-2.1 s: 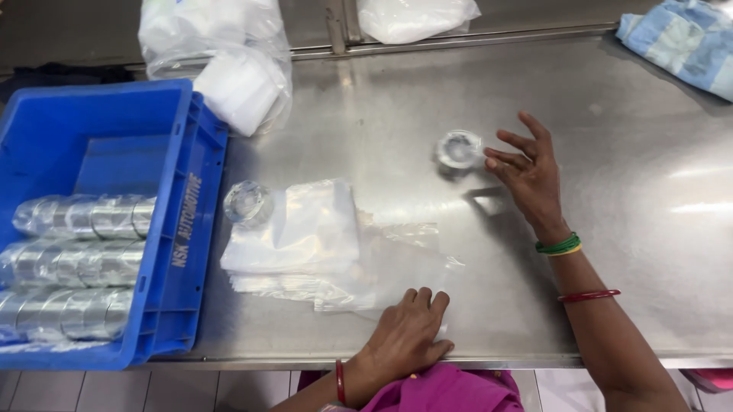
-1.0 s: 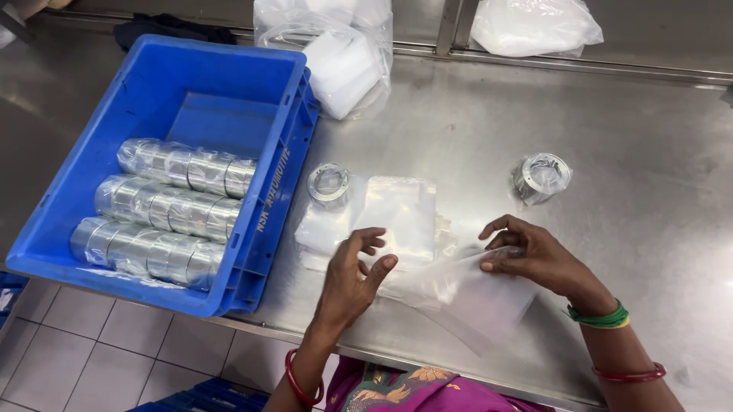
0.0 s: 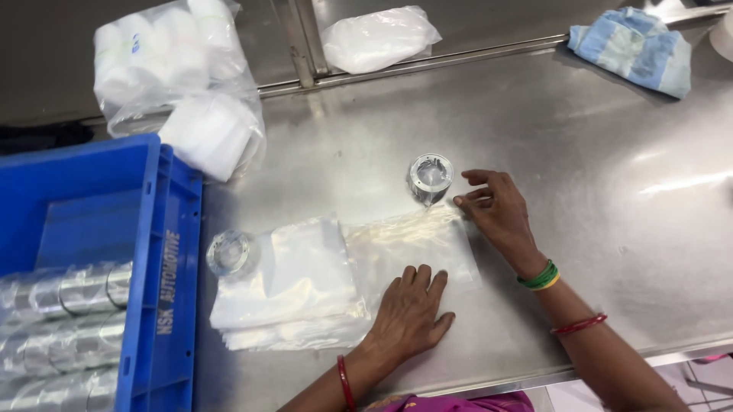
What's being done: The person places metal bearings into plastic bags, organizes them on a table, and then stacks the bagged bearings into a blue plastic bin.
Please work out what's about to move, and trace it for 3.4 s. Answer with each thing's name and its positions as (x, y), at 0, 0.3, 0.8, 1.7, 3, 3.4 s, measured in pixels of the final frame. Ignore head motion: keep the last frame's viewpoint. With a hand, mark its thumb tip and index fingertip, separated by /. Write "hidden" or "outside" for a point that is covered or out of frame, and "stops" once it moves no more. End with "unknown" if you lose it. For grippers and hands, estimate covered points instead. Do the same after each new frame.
metal bearing wrapped in plastic: (429, 179) (431, 164) (400, 148) stops
clear plastic bag: (412, 254) (435, 248) stops
left hand: (448, 317)/(440, 275) (460, 304)/(459, 283) (477, 317)/(471, 262) (431, 288)/(419, 284) unknown
right hand: (455, 202)/(465, 173) (437, 183)/(443, 144) (478, 199)/(475, 183) (499, 217)/(497, 208) (712, 151)/outside (729, 156)/outside

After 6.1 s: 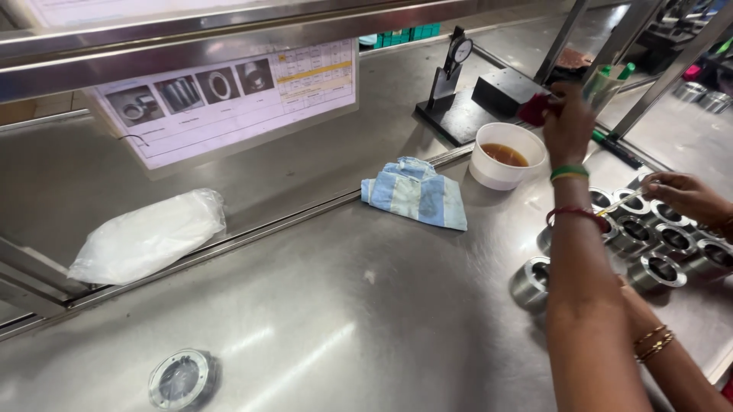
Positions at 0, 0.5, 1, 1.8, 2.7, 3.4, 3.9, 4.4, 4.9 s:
maroon cloth pad: (535, 110) (533, 159) (602, 278) (613, 342) (464, 325) outside outside outside outside
shiny metal bearing: (533, 284) (533, 284) (533, 284) (424, 305) (370, 366) outside outside outside (219, 407)
shiny metal bearing: hidden hidden (539, 325) (495, 309) (430, 373) outside outside outside outside
right hand: (545, 109)/(552, 92) (529, 171)/(538, 153) (599, 283)/(598, 250) (612, 340)/(629, 326) (469, 327)/(467, 314) outside outside outside outside

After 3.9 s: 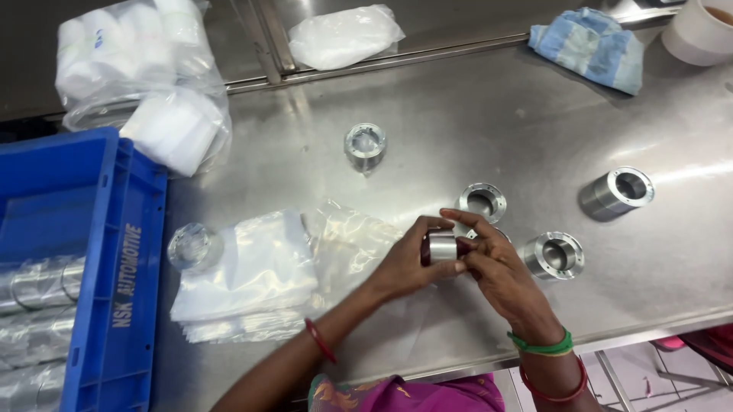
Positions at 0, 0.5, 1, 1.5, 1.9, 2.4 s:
maroon cloth pad: (462, 247) (564, 238) (524, 236) (493, 238) (593, 265) hidden
shiny metal bearing: (441, 248) (440, 147) (436, 131) stops
shiny metal bearing: (481, 205) (481, 205) (454, 216) (467, 229) (451, 177) (451, 177)
shiny metal bearing: (496, 239) (496, 239) (496, 239) (496, 239) (498, 263) (536, 256)
left hand: (463, 271)/(446, 222) (456, 189)/(464, 151) (468, 236)/(459, 203) (472, 260)/(473, 207) (478, 284)/(520, 243) (525, 293)/(520, 234)
right hand: (467, 262)/(450, 215) (581, 247)/(598, 203) (530, 247)/(548, 199) (505, 237)/(491, 190) (596, 261)/(607, 246) (534, 271)/(524, 214)

